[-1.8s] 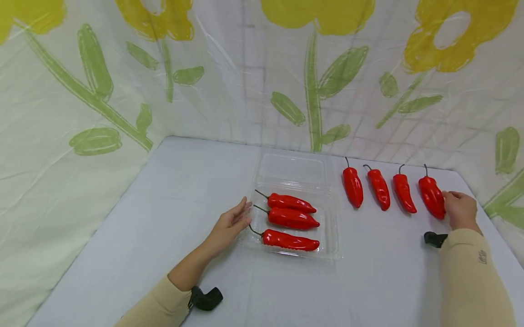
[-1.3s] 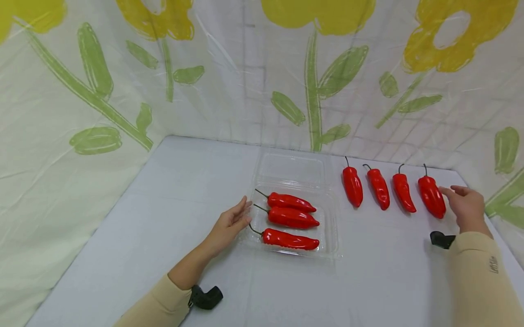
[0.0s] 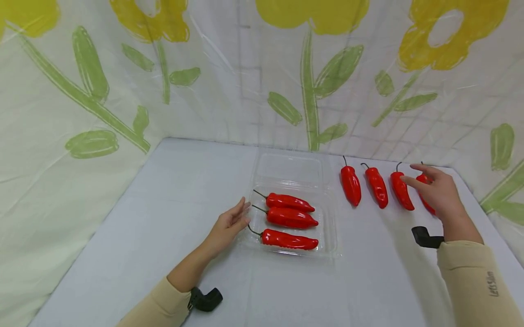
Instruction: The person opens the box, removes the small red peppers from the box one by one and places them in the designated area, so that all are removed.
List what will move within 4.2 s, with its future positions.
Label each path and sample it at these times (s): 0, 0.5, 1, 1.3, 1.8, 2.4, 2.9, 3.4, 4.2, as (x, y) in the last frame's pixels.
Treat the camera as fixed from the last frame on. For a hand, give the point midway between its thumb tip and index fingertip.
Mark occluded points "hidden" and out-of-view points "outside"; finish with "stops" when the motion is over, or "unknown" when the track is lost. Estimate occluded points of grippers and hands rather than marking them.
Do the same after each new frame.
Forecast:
right hand: (405, 170) (383, 168) (357, 168) (344, 172) (322, 179) (300, 185) (291, 190) (284, 192) (280, 189)

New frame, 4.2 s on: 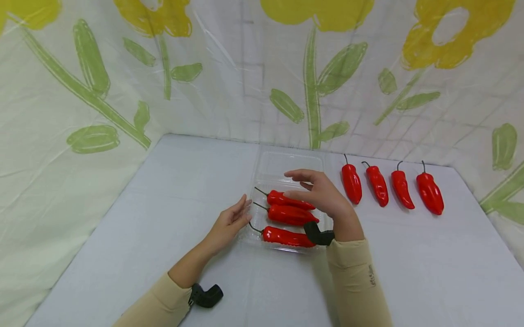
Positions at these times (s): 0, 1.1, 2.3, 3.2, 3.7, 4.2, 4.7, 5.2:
long red pepper: (292, 215) (292, 215) (291, 219) (286, 200) (296, 194) (314, 192) (332, 192) (345, 196)
right hand: (282, 187) (280, 205) (278, 218) (274, 199) (285, 191) (306, 186) (327, 185) (338, 186)

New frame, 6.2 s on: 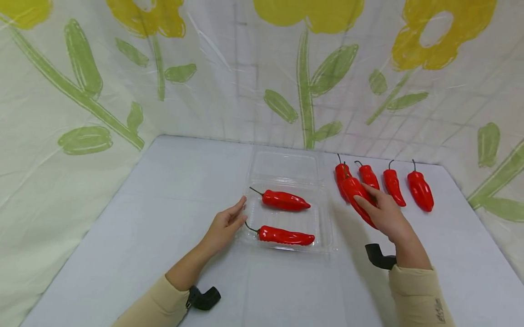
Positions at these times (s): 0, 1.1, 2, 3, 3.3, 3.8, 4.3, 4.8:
long red pepper: (359, 200) (371, 213) (365, 224) (362, 239) stops
right hand: (354, 190) (366, 200) (363, 214) (358, 229) (357, 231) stops

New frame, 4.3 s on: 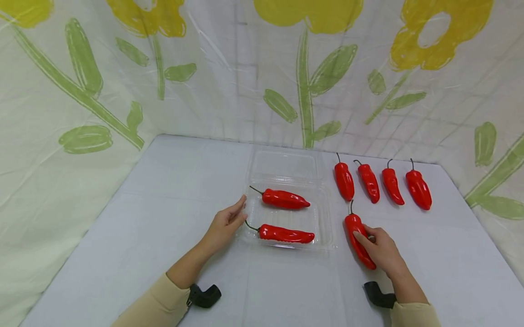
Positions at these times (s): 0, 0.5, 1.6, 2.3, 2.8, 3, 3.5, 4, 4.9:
long red pepper: (359, 240) (357, 240) (357, 238) (358, 237) (356, 237) (355, 237) (352, 231) stops
right hand: (355, 231) (354, 231) (356, 229) (356, 230) (356, 230) (356, 231) (359, 229) (363, 221) (337, 200)

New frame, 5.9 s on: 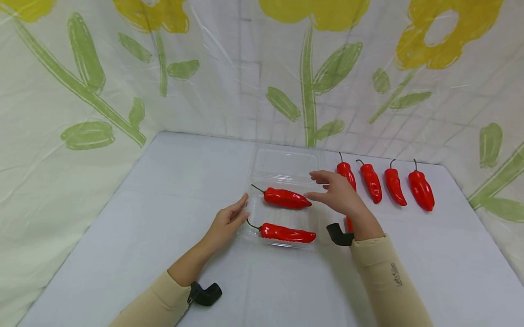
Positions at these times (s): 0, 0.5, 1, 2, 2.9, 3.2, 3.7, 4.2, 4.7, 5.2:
short red pepper: (287, 198) (287, 198) (287, 198) (286, 198) (287, 203) (286, 204) (286, 206) (289, 202) (294, 197) (299, 194)
right hand: (304, 186) (290, 188) (281, 190) (276, 196) (279, 202) (278, 203) (277, 204) (278, 199) (286, 195) (290, 190)

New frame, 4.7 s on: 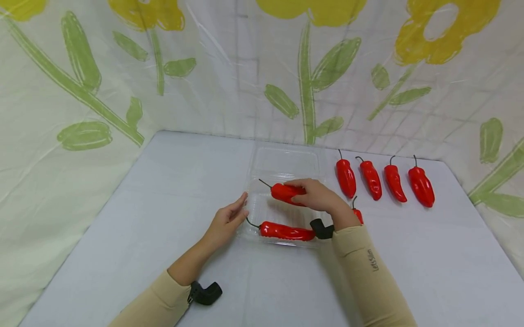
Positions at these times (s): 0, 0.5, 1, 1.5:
short red pepper: (293, 195) (298, 192) (310, 190) (327, 188)
right hand: (285, 193) (289, 188) (301, 185) (319, 183)

